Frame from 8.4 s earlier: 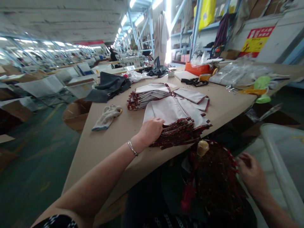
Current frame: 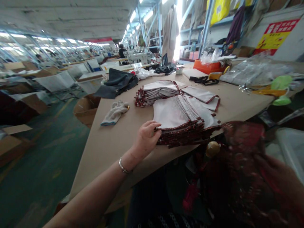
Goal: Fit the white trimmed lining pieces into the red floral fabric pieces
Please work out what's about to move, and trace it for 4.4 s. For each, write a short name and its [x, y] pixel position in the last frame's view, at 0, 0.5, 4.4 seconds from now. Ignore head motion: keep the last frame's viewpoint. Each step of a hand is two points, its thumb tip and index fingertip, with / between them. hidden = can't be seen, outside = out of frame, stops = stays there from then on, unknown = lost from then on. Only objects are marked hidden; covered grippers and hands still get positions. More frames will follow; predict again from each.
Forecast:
red floral pouch with white lining: [247, 161] [221, 187] hidden
left hand: [159, 130]/[162, 126] [161, 124]/[166, 124] [159, 128]/[163, 127]
right hand: [249, 160]/[247, 161] [178, 128]/[174, 123] unknown

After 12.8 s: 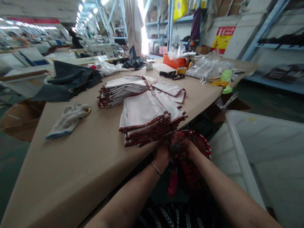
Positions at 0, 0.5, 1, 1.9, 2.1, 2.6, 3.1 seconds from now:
red floral pouch with white lining: hidden hidden [178, 151] [182, 135] [177, 132] [176, 132] [200, 154]

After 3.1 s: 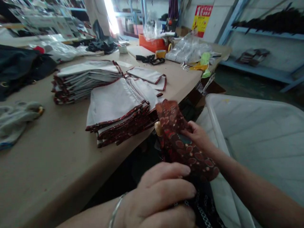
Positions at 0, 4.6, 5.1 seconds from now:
red floral pouch with white lining: [114, 103] [109, 107] [93, 120]
left hand: [195, 212]/[187, 201] [86, 123]/[92, 123] [89, 147]/[95, 149]

